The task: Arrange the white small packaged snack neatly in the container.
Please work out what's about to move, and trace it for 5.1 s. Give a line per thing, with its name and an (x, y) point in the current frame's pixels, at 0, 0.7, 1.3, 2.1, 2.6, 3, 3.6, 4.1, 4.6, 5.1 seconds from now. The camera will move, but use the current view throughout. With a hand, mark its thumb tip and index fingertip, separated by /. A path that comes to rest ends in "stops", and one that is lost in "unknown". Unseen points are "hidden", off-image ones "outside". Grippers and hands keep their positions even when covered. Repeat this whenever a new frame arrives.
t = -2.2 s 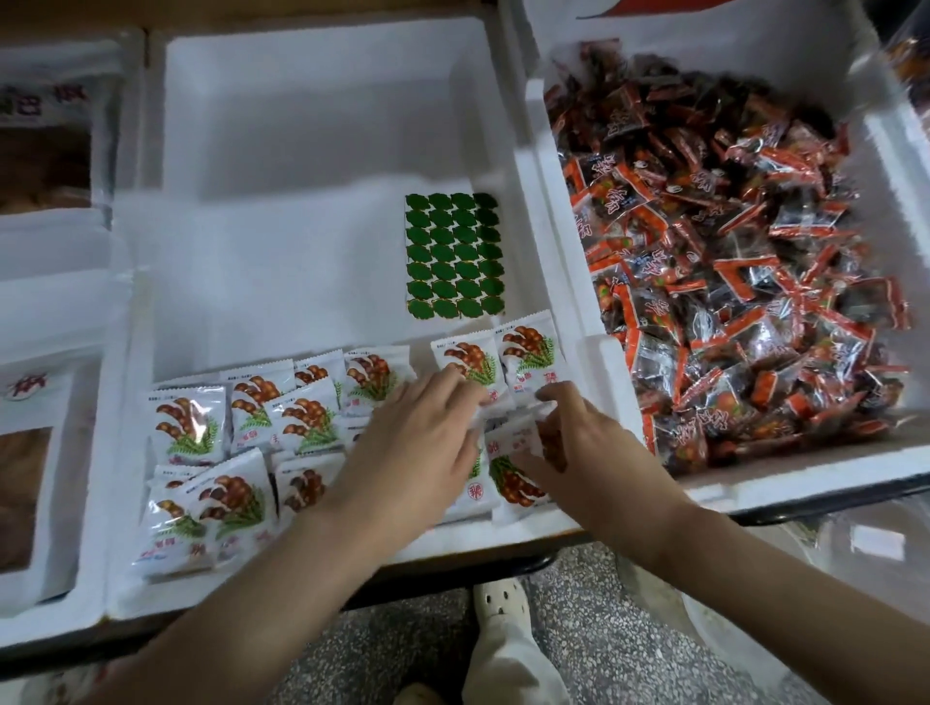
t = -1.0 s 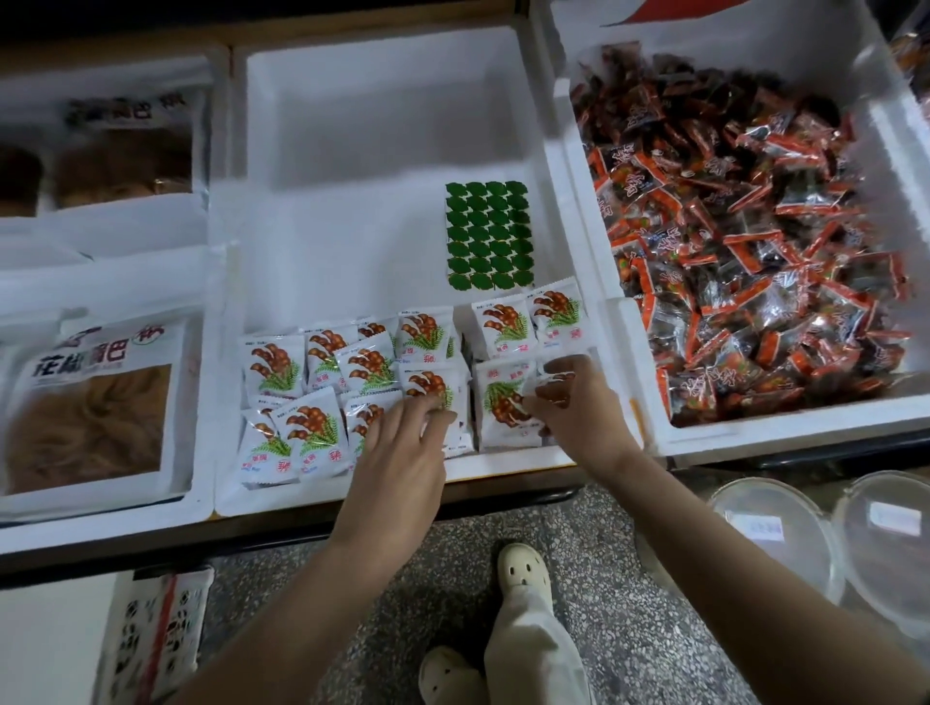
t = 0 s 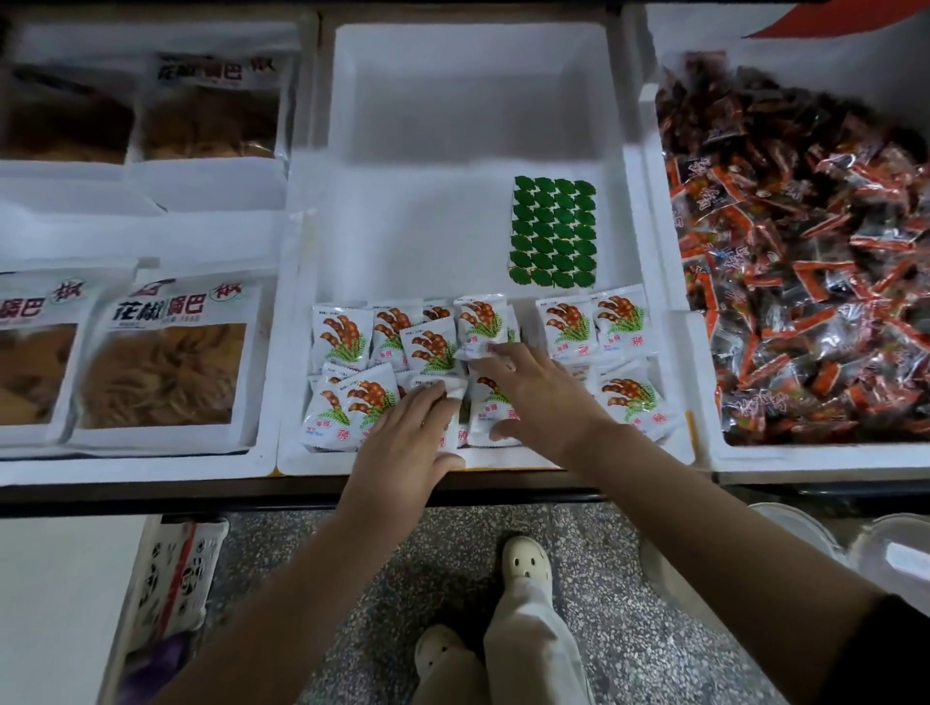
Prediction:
white snack packet: (369, 403) (373, 405) (379, 409) (344, 402) (418, 409) (429, 415) (429, 415) (429, 415) (442, 409) (448, 404)
white snack packet: (482, 321) (482, 321) (482, 321) (482, 321) (482, 321) (482, 321) (482, 321) (482, 321) (482, 321) (461, 305)
left hand: (454, 477)/(451, 411) (373, 426)/(327, 368) (328, 430)/(322, 410) (358, 441)/(340, 381) (354, 435)/(331, 379) (347, 436)/(328, 378) (350, 436)/(336, 380) (373, 454)/(385, 405) (397, 447)/(397, 401) (394, 450)/(400, 405)
right hand: (488, 425)/(471, 351) (419, 445)/(396, 375) (375, 395)/(367, 361) (342, 376)/(342, 360) (411, 382)/(411, 379) (390, 374)/(392, 369) (452, 389)/(455, 337) (489, 413)/(482, 372) (433, 390)/(409, 358) (444, 361)/(429, 321)

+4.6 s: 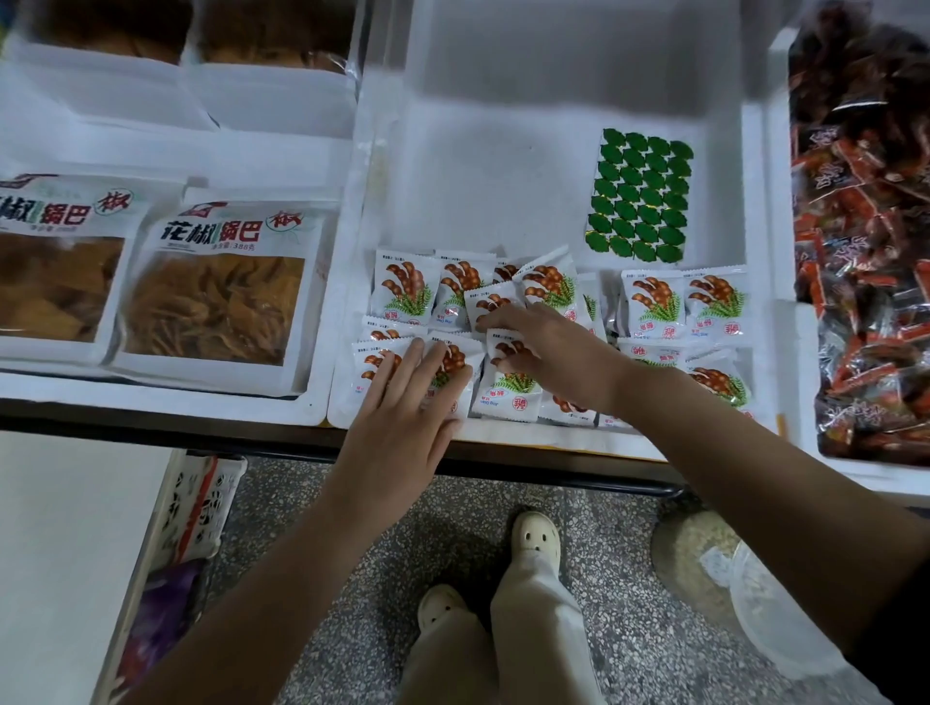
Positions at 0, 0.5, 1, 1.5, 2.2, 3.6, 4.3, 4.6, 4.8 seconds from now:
white snack packet: (494, 305) (494, 305) (511, 299) (525, 290) (542, 299) hidden (517, 296) stops
white snack packet: (549, 285) (538, 266) (572, 291) (586, 296) (596, 288) (493, 280) (468, 292) stops
left hand: (457, 412)/(460, 363) (453, 415)/(461, 368) (492, 320)/(494, 283) (503, 252)/(524, 234) (530, 297)/(553, 266) (461, 374)/(457, 341) (464, 345)/(454, 320) (599, 380)/(605, 338) (623, 427)/(644, 377)
right hand: (501, 356)/(477, 318) (518, 325)/(505, 279) (570, 283)/(563, 242) (594, 260)/(570, 257) (640, 307)/(639, 271) (492, 242)/(496, 235) (522, 262)/(519, 223) (694, 373)/(720, 305) (693, 415)/(716, 328)

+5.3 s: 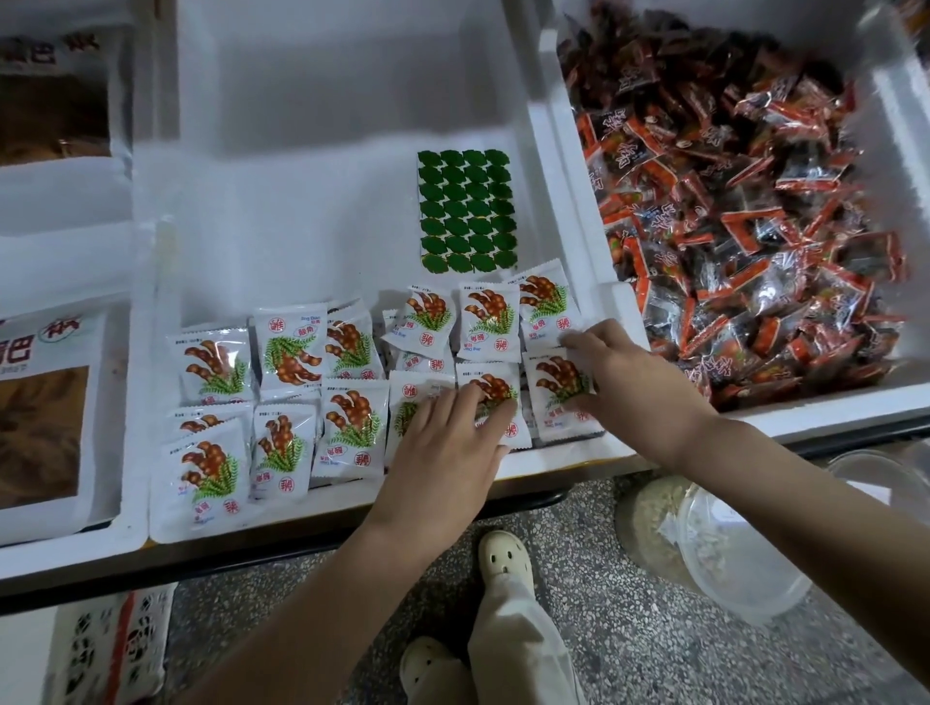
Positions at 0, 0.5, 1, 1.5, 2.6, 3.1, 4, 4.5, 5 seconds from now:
left hand: (489, 452)/(496, 406) (462, 395)/(464, 365) (426, 298)/(426, 272) (361, 371)/(373, 332) (478, 352)/(455, 296) (414, 399)/(405, 359) (427, 439)/(398, 401) (459, 420)/(413, 390) (437, 456)/(413, 440)
right hand: (562, 395)/(555, 328) (466, 304)/(462, 241) (458, 311)/(427, 258) (455, 414)/(439, 378) (533, 302)/(532, 262) (398, 308)/(392, 275) (388, 356)/(381, 285) (401, 372)/(377, 293) (398, 372)/(375, 292)

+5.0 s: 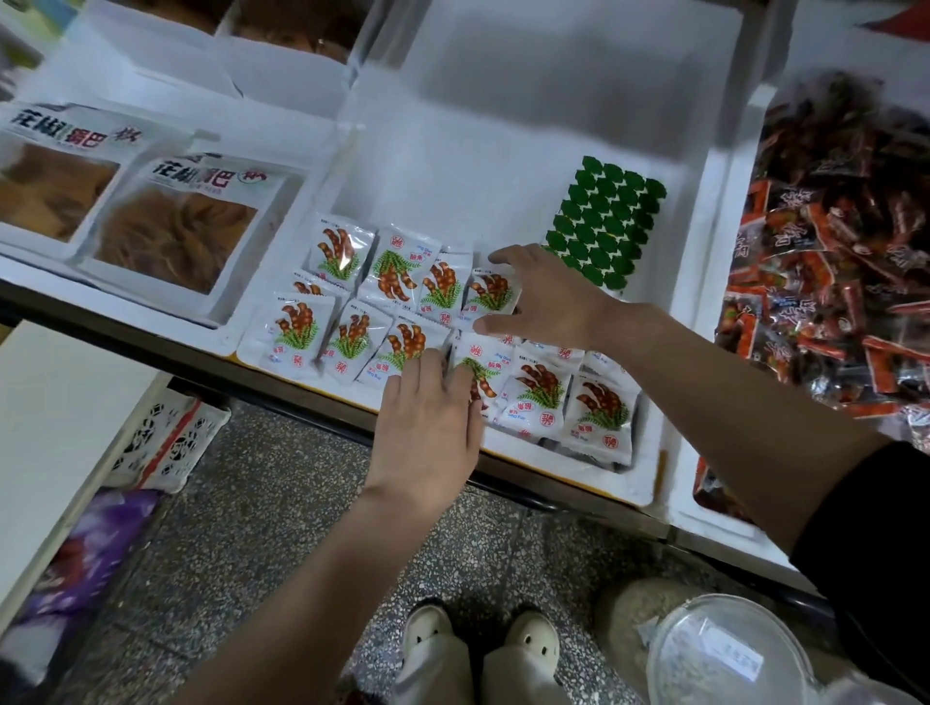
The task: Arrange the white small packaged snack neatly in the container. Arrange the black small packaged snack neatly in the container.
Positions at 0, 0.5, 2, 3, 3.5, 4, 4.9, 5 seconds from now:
left hand: (466, 408)/(453, 386) (681, 396)/(665, 376) (894, 441)/(909, 352) (844, 313)/(911, 210) (857, 280)/(910, 194) (822, 525)/(837, 464) (876, 392)/(896, 316) (875, 361)/(915, 288)
right hand: (471, 324)/(486, 253) (821, 393)/(842, 348) outside (887, 316)/outside (904, 294)/outside outside (891, 393)/(929, 309) (885, 373)/outside

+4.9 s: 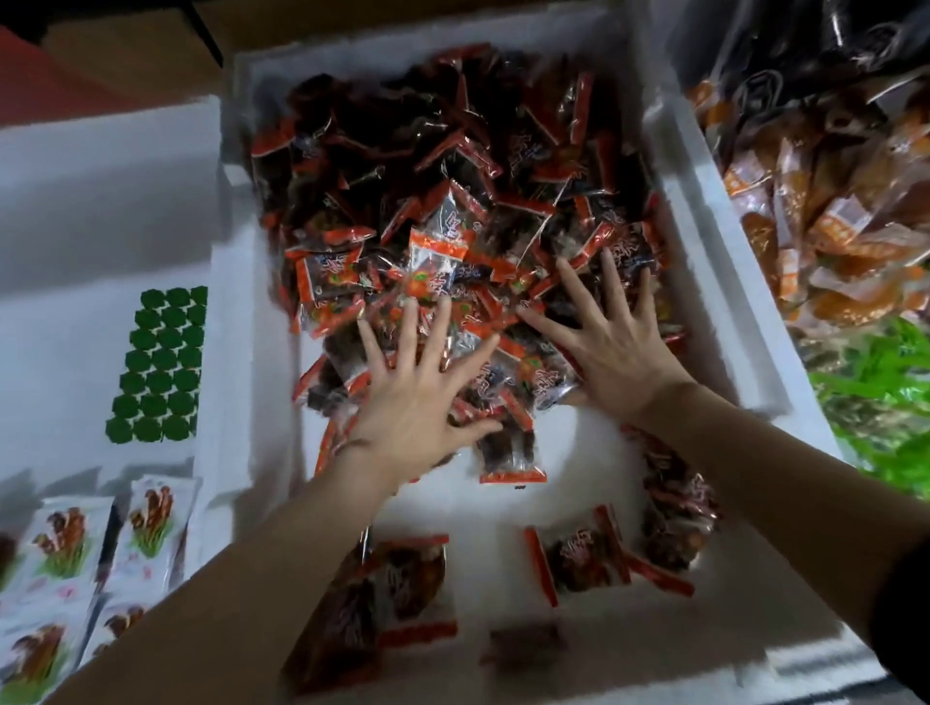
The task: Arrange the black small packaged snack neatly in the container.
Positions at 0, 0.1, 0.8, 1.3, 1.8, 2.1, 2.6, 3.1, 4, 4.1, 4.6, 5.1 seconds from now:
black snack packet with orange edges: (411, 586) (411, 586) (411, 586) (422, 603) (302, 510) (232, 555) (180, 601) (203, 587) (253, 572) (255, 572) (271, 574) (436, 507)
black snack packet with orange edges: (578, 552) (578, 552) (578, 552) (574, 581) (480, 516) (411, 606) (348, 573) (405, 606) stops
black snack packet with orange edges: hidden hidden hidden hidden (465, 612) (465, 612) (465, 612) (465, 612) (491, 580) (493, 582) (478, 585) (481, 583)
black snack packet with orange edges: (509, 451) (509, 451) (509, 451) (509, 451) (509, 451) (509, 451) (509, 451) (509, 451) (509, 451) (509, 451) (509, 451) (525, 467)
left hand: (503, 415)/(487, 325) (491, 381)/(478, 294) (476, 364)/(475, 304) (407, 664)/(413, 584) (344, 489)/(326, 476) (268, 520)/(241, 509) (218, 559)/(194, 557) (228, 568)/(216, 542) (263, 562)/(250, 538) (262, 562)/(251, 538) (283, 560)/(276, 533) (450, 487)/(446, 473)
right hand: (540, 397)/(523, 299) (529, 376)/(513, 273) (561, 370)/(536, 258) (556, 583)/(540, 532) (472, 500)/(488, 470) (412, 566)/(417, 591) (333, 622)/(313, 526) (460, 480)/(386, 434) (475, 571)/(460, 495) (476, 556)/(463, 492) (461, 556)/(450, 520) (525, 496)/(508, 426)

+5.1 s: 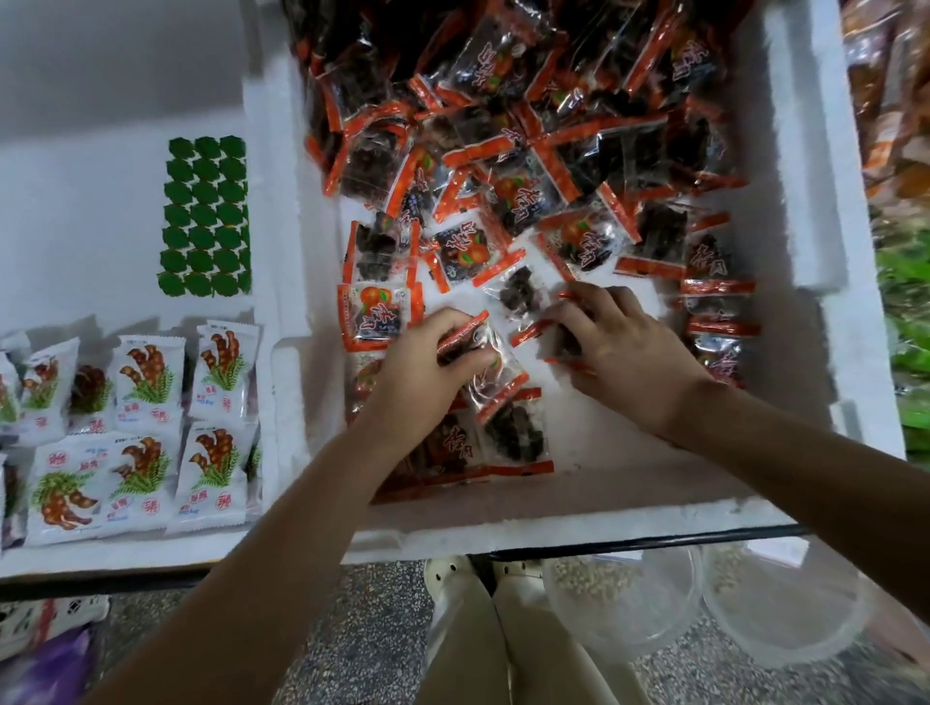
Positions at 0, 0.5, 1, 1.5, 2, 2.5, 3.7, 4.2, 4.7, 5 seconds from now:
black snack packet with orange edges: (482, 363) (499, 348) (498, 354) (447, 373) stops
black snack packet with orange edges: (564, 337) (598, 410) (581, 434) stops
black snack packet with orange edges: (517, 294) (517, 294) (517, 294) (521, 291) (578, 253) (562, 338) (480, 355) stops
black snack packet with orange edges: (378, 314) (378, 314) (378, 314) (378, 314) (378, 314) (378, 314) (262, 258) (223, 300) (271, 288) (389, 319)
black snack packet with orange edges: (464, 250) (464, 250) (464, 250) (464, 250) (464, 250) (464, 250) (373, 294) (379, 313) (386, 316) hidden
left hand: (494, 348)/(491, 336) (502, 350)/(505, 288) (499, 354)/(480, 280) (489, 373)/(500, 326) (485, 386)/(514, 336) (498, 370)/(517, 323) (289, 238)/(270, 228) (252, 279)/(235, 265) (302, 270)/(293, 260) (413, 296)/(410, 275)
right hand: (561, 364)/(550, 299) (589, 397)/(568, 384) (551, 373)/(512, 309) (549, 315)/(512, 260) (570, 261)/(577, 223) (566, 321)/(558, 286) (402, 291)/(346, 269) (446, 324)/(376, 287) (413, 328)/(368, 290) (541, 350)/(520, 303)

